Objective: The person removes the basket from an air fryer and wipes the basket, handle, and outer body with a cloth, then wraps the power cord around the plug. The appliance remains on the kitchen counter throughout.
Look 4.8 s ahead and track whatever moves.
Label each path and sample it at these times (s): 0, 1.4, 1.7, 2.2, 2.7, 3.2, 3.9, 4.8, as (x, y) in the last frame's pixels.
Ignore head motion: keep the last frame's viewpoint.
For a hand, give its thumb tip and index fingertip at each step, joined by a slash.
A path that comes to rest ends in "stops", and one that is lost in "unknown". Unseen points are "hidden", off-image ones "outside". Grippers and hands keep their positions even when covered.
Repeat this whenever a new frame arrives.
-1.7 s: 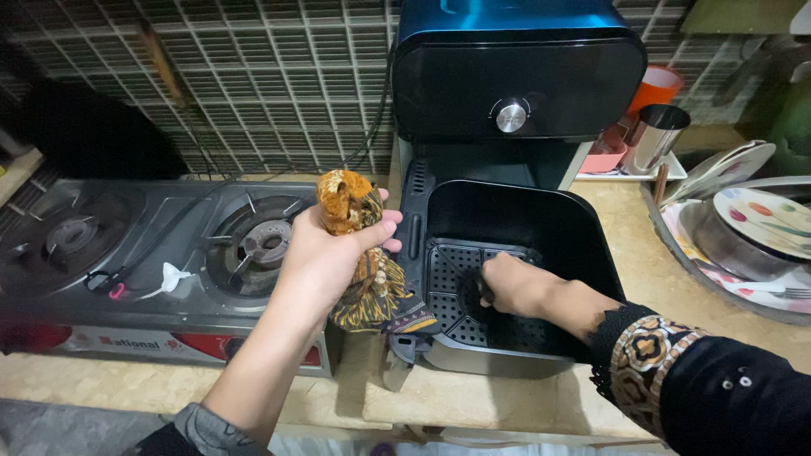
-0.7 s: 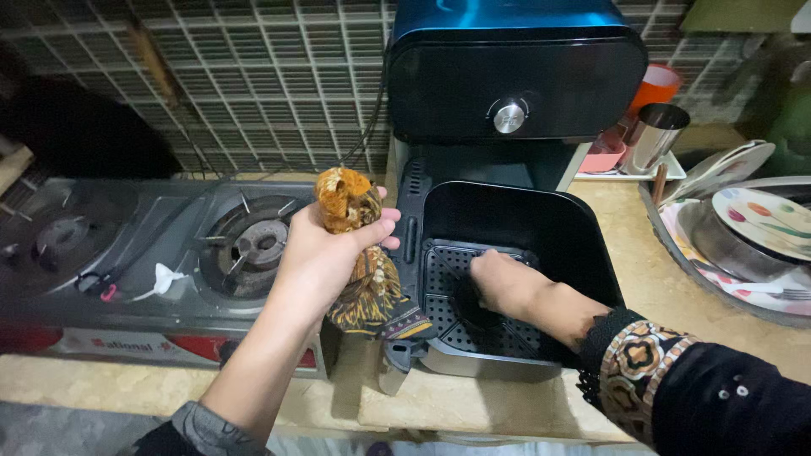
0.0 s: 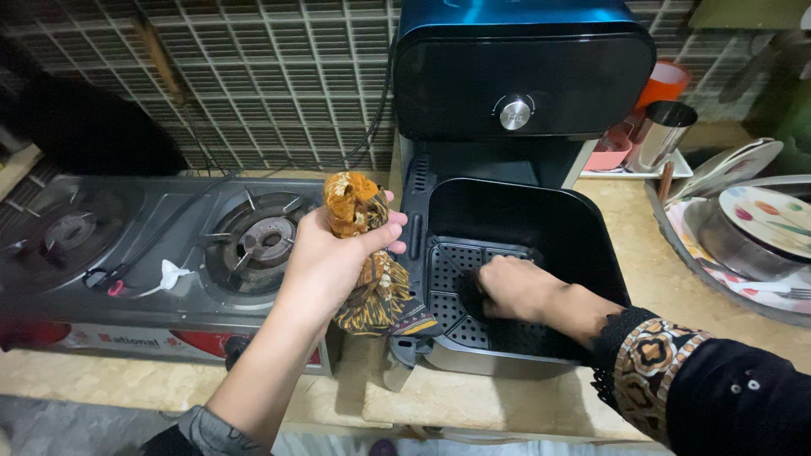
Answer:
orange and dark patterned cloth: (370, 257) (390, 267) (395, 256) (400, 259) (404, 260) (404, 262) (400, 266) (404, 269)
black perforated crisper plate: (482, 294) (551, 218) (689, 214) (767, 151) (769, 156) (626, 236) (499, 271) (488, 292)
left hand: (393, 227)/(390, 201) (427, 253)/(418, 230) (432, 236)/(423, 197) (438, 240)/(429, 197) (440, 242)/(434, 201) (440, 245)/(434, 202) (432, 248)/(421, 220) (434, 253)/(423, 224)
right hand: (491, 308)/(496, 297) (537, 257)/(541, 243) (646, 219)/(657, 202) (768, 173)/(789, 127) (767, 205)/(797, 138) (589, 256)/(589, 233) (504, 280)/(509, 270) (488, 304)/(501, 301)

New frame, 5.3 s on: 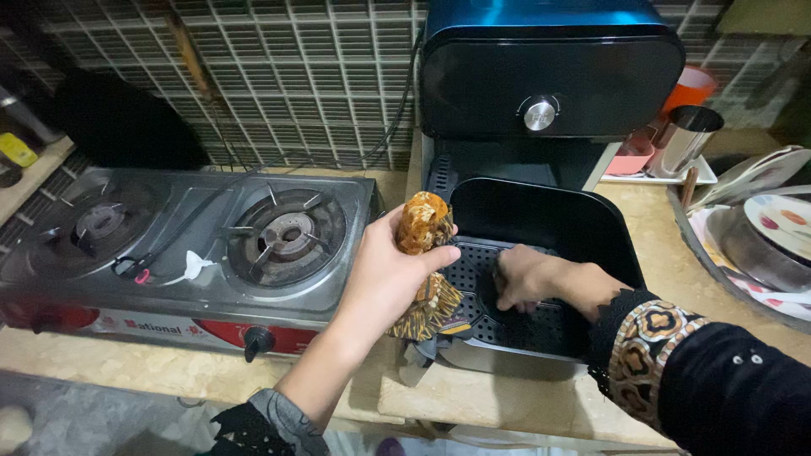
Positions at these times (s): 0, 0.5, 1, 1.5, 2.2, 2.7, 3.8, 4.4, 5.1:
orange and dark patterned cloth: (426, 266) (425, 265) (417, 255) (491, 234) (634, 321) (609, 326) (579, 220) (658, 223) (737, 335)
black air fryer basket with silver handle: (525, 276) (525, 276) (525, 276) (525, 276) (505, 276) (509, 273) (521, 289) (521, 293) (546, 287)
left hand: (457, 252)/(446, 224) (455, 249)/(444, 220) (451, 226)/(437, 214) (445, 149)/(464, 169) (384, 263)/(376, 217) (389, 250)/(373, 228) (500, 389)/(450, 362) (527, 394)/(486, 375) (590, 413)/(575, 408)
right hand: (502, 304)/(513, 303) (508, 299)/(511, 289) (491, 300)/(496, 300) (528, 203)/(483, 215) (622, 279)/(653, 275) (622, 312)/(641, 298) (597, 210)/(587, 187) (673, 201)/(675, 182) (756, 353)/(770, 317)

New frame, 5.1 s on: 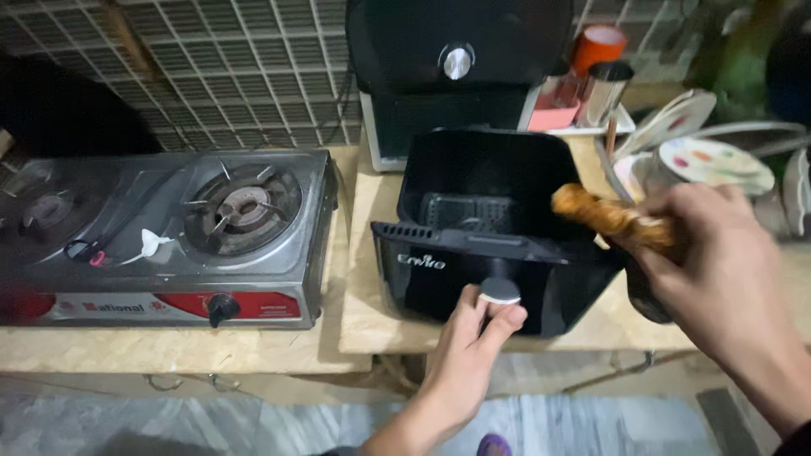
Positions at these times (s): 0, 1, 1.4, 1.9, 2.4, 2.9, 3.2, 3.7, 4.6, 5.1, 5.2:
orange and dark patterned cloth: (630, 234) (459, 231) (504, 232) (510, 237) (432, 236) (415, 216) (482, 235) (620, 317) (497, 286) (496, 331) (492, 334)
left hand: (517, 310)/(508, 313) (508, 304)/(504, 312) (509, 303)/(502, 311) (500, 303)/(517, 303) (498, 303)/(512, 315) (494, 304)/(506, 295) (500, 302)/(516, 308) (499, 301)/(518, 306) (443, 281)/(495, 289) (442, 279)/(511, 316) (443, 281)/(509, 315)
right hand: (643, 246)/(652, 215) (498, 248)/(468, 221) (538, 246)/(506, 211) (535, 260)/(505, 225) (449, 262)/(404, 228) (421, 248)/(372, 219) (499, 261)/(453, 229) (646, 304)/(639, 253) (475, 315)/(485, 276) (482, 334)/(515, 301) (481, 334)/(508, 305)

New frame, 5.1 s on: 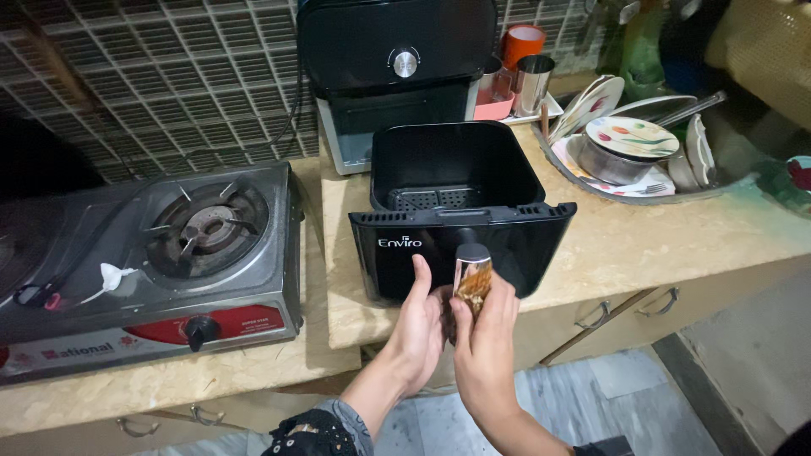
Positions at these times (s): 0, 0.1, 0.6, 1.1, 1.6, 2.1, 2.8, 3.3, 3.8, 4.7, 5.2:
orange and dark patterned cloth: (469, 294) (466, 298) (465, 298) (470, 281) (463, 296) (472, 274) (474, 284) (469, 319) (445, 383) (462, 375) (491, 372)
left hand: (414, 259)/(480, 284) (415, 260)/(478, 283) (406, 264)/(475, 291) (399, 264)/(468, 288) (399, 266)/(470, 293) (396, 264)/(465, 295) (410, 263)/(473, 288) (437, 259)/(480, 270) (459, 257)/(484, 269) (484, 286)/(474, 278) (507, 278)/(500, 268)
right hand: (457, 300)/(481, 264) (457, 300)/(475, 270) (447, 305)/(471, 284) (436, 289)/(491, 268) (434, 293)/(486, 291) (437, 275)/(491, 274) (462, 278)/(483, 274) (450, 315)/(483, 311) (447, 337)/(437, 334) (456, 343)/(456, 313) (474, 353)/(478, 302)

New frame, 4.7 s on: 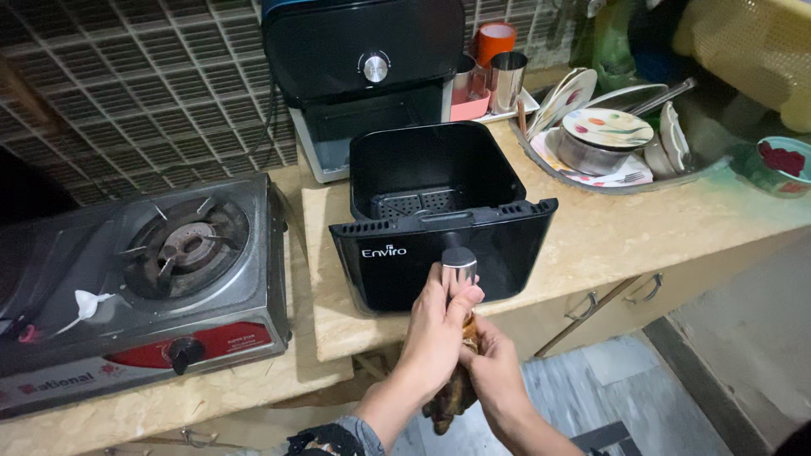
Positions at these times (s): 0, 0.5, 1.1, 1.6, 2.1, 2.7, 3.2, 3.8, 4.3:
orange and dark patterned cloth: (456, 376) (484, 373) (517, 341) (741, 134) (531, 223) (494, 233) (473, 190) (432, 129) (422, 118)
black air fryer basket with silver handle: (440, 218) (454, 224) (485, 218) (470, 204) (407, 213) (363, 224) (355, 214) (349, 207) (350, 205)
left hand: (473, 287)/(463, 279) (495, 279)/(488, 268) (540, 205)/(526, 217) (490, 114)/(500, 164) (400, 99)/(435, 152) (341, 107)/(382, 154) (334, 103)/(372, 145) (326, 100)/(362, 141) (326, 93)/(362, 136)
right hand: (449, 344)/(447, 314) (466, 354)/(469, 303) (507, 341)/(520, 282) (807, 103)/(797, 48) (490, 304)/(451, 245) (473, 322)/(420, 266) (445, 248)/(403, 196) (400, 191)/(366, 142) (389, 180)/(353, 114)

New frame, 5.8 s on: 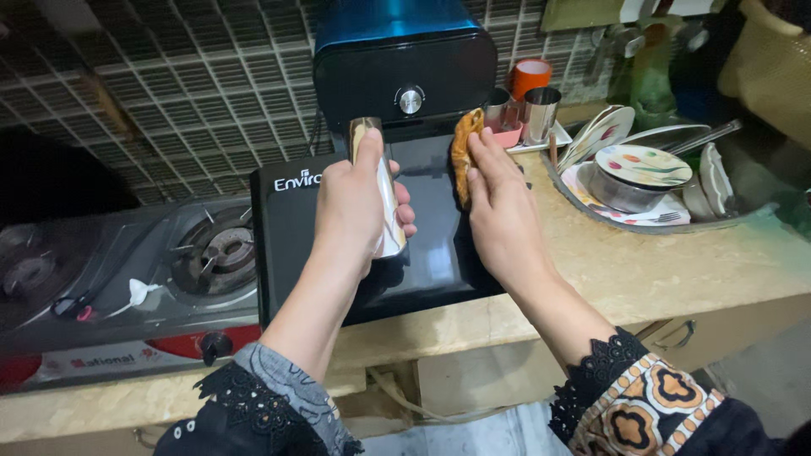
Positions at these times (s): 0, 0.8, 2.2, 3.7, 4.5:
orange and dark patterned cloth: (469, 152) (470, 159) (279, 193) (484, 232) (467, 168)
right hand: (471, 170)/(473, 135) (440, 200)/(444, 152) (207, 304)/(275, 193) (482, 290)/(435, 255) (418, 220)/(396, 149)

